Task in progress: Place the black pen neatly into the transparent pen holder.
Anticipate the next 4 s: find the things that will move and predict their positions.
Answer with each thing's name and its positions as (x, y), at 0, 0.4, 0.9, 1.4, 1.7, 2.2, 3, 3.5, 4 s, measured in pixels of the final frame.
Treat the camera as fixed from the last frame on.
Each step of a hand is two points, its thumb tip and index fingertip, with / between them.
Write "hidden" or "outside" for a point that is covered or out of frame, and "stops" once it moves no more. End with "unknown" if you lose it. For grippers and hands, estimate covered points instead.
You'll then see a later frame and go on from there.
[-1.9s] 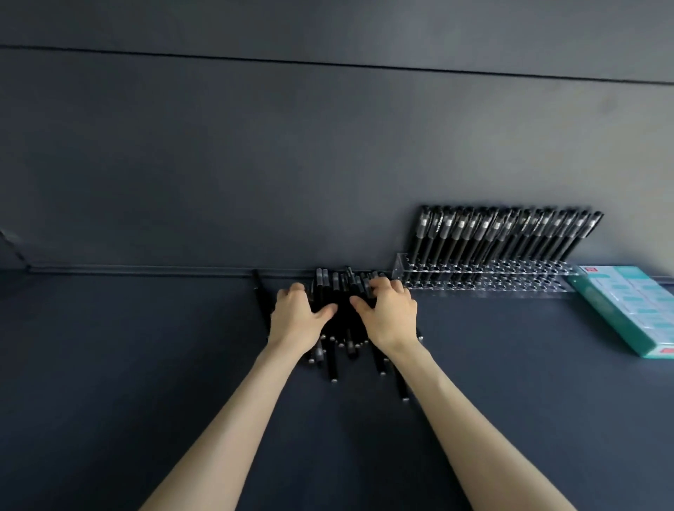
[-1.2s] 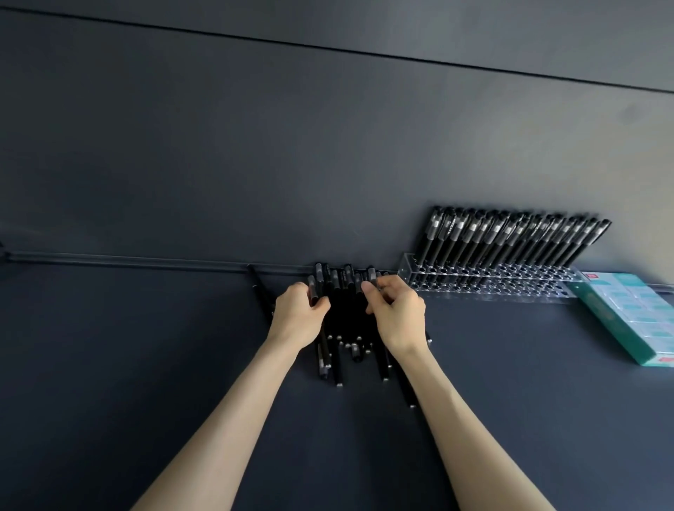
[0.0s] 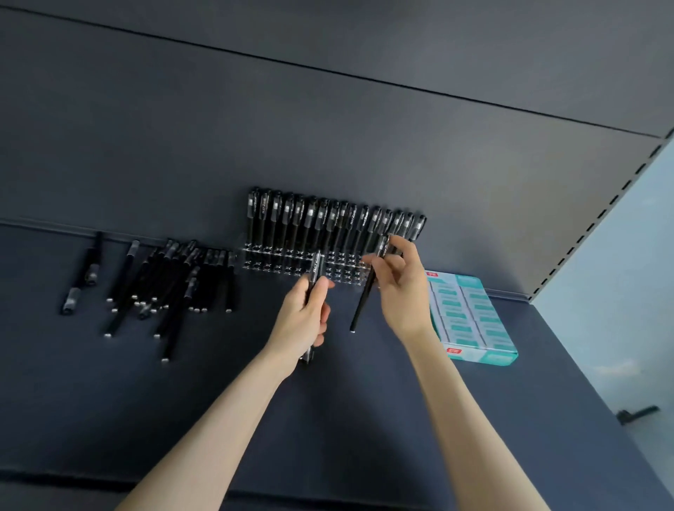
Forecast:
black pen: (369, 284) (364, 218) (343, 222) (345, 232) (348, 230) (348, 230) hidden hidden hidden
black pen: (316, 300) (308, 286) (307, 277) (316, 278) (344, 276) (335, 308) (363, 240) (353, 227) (348, 237)
black pen: (311, 307) (301, 293) (300, 289) (306, 291) (315, 298) (290, 283) (303, 282) (306, 274) (311, 279)
left hand: (325, 277)/(334, 288) (317, 269)/(327, 277) (315, 266)/(326, 272) (325, 271)/(334, 276) (345, 290)/(342, 299) (326, 277)/(322, 277) (319, 274)/(326, 280) (312, 270)/(323, 279) (316, 277)/(328, 282)
right hand: (375, 255)/(384, 235) (372, 207)/(383, 180) (349, 210)/(355, 188) (349, 224)/(354, 208) (352, 254)/(357, 243) (330, 315)/(330, 302) (373, 222)/(396, 203) (360, 210)/(370, 188) (354, 225)/(357, 208)

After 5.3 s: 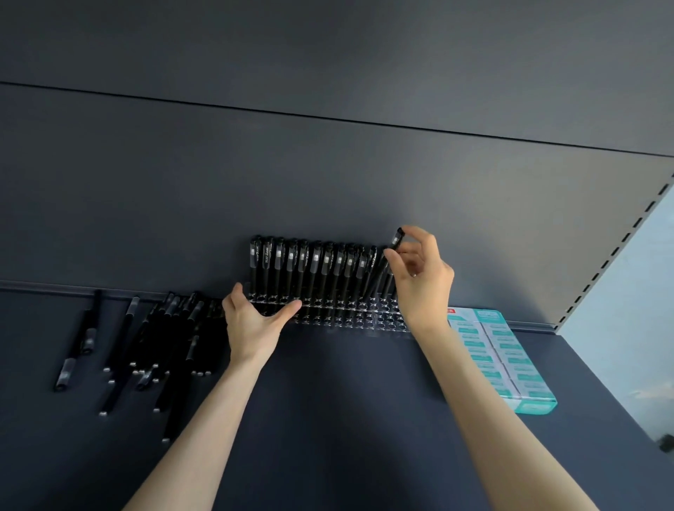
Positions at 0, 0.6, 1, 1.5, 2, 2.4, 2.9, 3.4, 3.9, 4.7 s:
black pen: (381, 266) (371, 282) hidden hidden hidden hidden hidden hidden hidden hidden
black pen: hidden hidden hidden hidden hidden (191, 335) (186, 319) (306, 305) (411, 307) (390, 273)
black pen: hidden hidden hidden hidden hidden (143, 328) (134, 299) (254, 302) (369, 323) (343, 306)
black pen: hidden hidden hidden hidden hidden hidden (135, 314) (254, 323) (366, 343) (346, 322)
left hand: (299, 296)/(239, 279) (299, 297)/(240, 278) (256, 300)/(222, 289) (160, 328)/(121, 313) (151, 321)/(136, 305) (148, 327)/(144, 322) (131, 306)/(143, 303) (269, 305)/(256, 336) (386, 342)/(374, 366) (350, 310)/(361, 309)
right hand: (390, 249)/(399, 228) (374, 272)/(378, 251) (345, 290)/(342, 284) (200, 322)/(207, 316) (172, 313)/(204, 307) (175, 312)/(198, 316) (183, 299)/(183, 306) (307, 300)/(314, 293) (408, 312)/(429, 266) (397, 263)/(402, 233)

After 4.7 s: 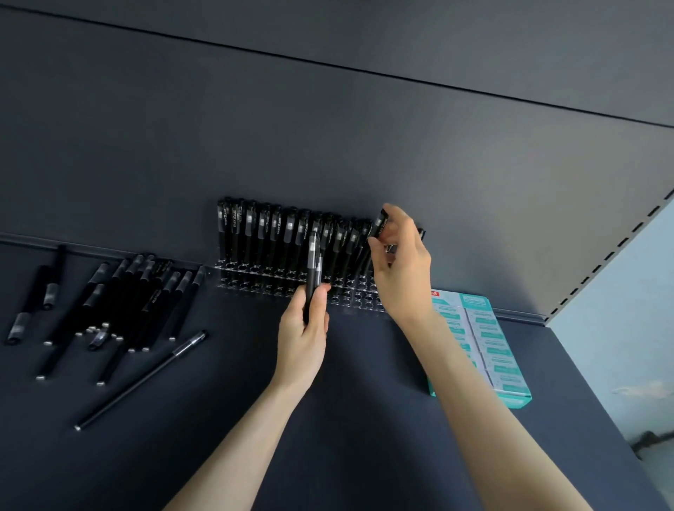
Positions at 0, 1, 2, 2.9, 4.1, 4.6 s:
black pen: (313, 279) (373, 289) (374, 249) hidden hidden hidden
black pen: (315, 297) (344, 300) (323, 289) (368, 290) (387, 252) (381, 266)
left hand: (319, 285)/(332, 284) (356, 306)/(365, 316) (328, 289)/(339, 304) (352, 307)/(361, 312) (263, 269)/(207, 246) (258, 267)/(197, 246)
right hand: (377, 237)/(385, 205) (384, 270)/(390, 252) (386, 235)/(392, 211) (383, 280)/(395, 255) (398, 240)/(403, 216) (390, 252)/(397, 234)

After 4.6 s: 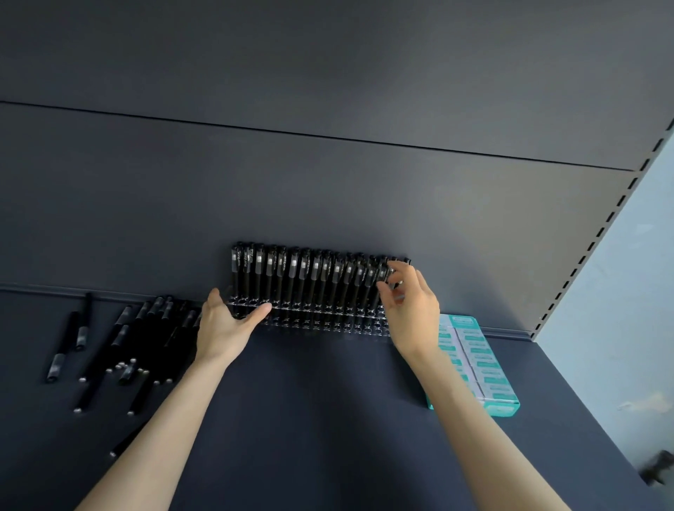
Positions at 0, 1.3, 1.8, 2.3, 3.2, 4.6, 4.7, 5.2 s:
black pen: hidden hidden (185, 330) (222, 331) (406, 283) (385, 287) (385, 287) hidden
black pen: hidden hidden (120, 332) (161, 320) (345, 332) (360, 334) (365, 335) (415, 292)
black pen: hidden hidden (121, 344) (159, 340) (333, 337) (346, 344) (349, 347) (334, 340)
left hand: (268, 301)/(213, 285) (139, 321)/(122, 321) (122, 303)/(123, 320) (174, 295)/(186, 295) (347, 330)/(354, 328) (364, 339)/(368, 346) (368, 343)/(376, 347) (347, 332)/(356, 339)
right hand: (382, 280)/(387, 264) (171, 319)/(201, 315) (172, 310)/(196, 316) (225, 293)/(222, 305) (416, 270)/(426, 248) (372, 310)/(377, 299) (370, 322)/(373, 310) (425, 278)/(440, 257)

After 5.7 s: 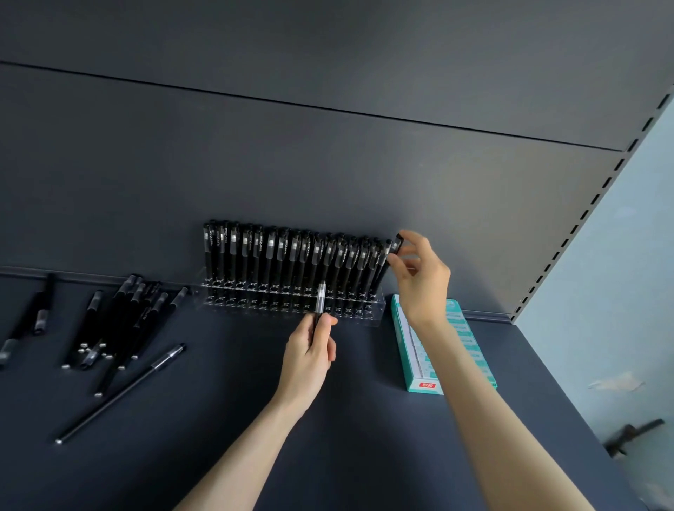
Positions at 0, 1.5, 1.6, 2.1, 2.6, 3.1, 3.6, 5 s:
black pen: (317, 321) (224, 248) (219, 240) (204, 255) (200, 260) stops
black pen: hidden hidden hidden hidden hidden hidden (158, 321) (229, 263)
black pen: hidden hidden hidden hidden hidden hidden (106, 324) (182, 295)
left hand: (326, 313)/(337, 323) (195, 290)/(187, 260) (201, 288)/(195, 256) (198, 284)/(200, 264) (189, 287)/(189, 274) (109, 320)/(80, 303) (110, 307)/(91, 305) (185, 290)/(191, 305)
right hand: (392, 253)/(398, 232) (232, 231)/(240, 206) (227, 224)/(235, 201) (209, 240)/(209, 218) (201, 252)/(201, 224) (129, 315)/(157, 301) (137, 312)/(160, 307) (222, 252)/(247, 222)

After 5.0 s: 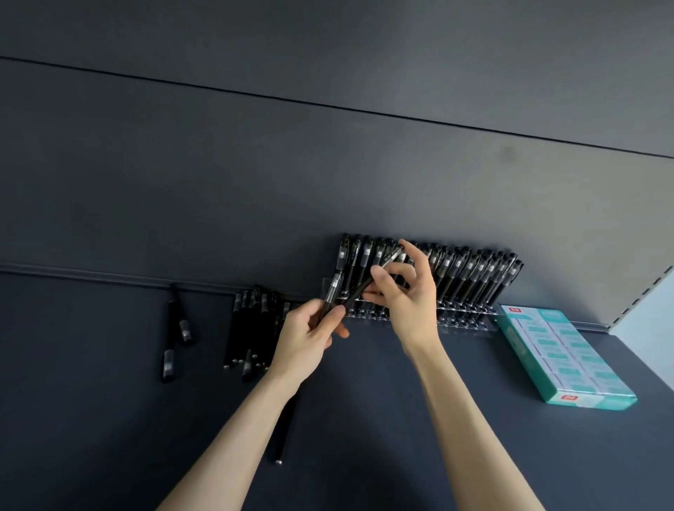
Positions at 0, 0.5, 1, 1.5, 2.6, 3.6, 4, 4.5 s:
black pen: (372, 277) (369, 257) (354, 276) stops
black pen: (325, 308) (310, 303) (312, 297) (351, 302) (369, 271) (362, 277) stops
left hand: (340, 304)/(341, 319) (318, 295)/(327, 296) (317, 297)/(327, 299) (347, 316)/(355, 302) (336, 292)/(328, 277) (257, 318)/(227, 310) (248, 321)/(230, 314) (248, 295)/(233, 312)
right hand: (376, 267)/(397, 239) (378, 248)/(387, 219) (359, 266)/(359, 240) (355, 282)/(366, 266) (374, 260)/(378, 236) (287, 309)/(288, 301) (254, 310)/(281, 297) (268, 299)/(279, 305)

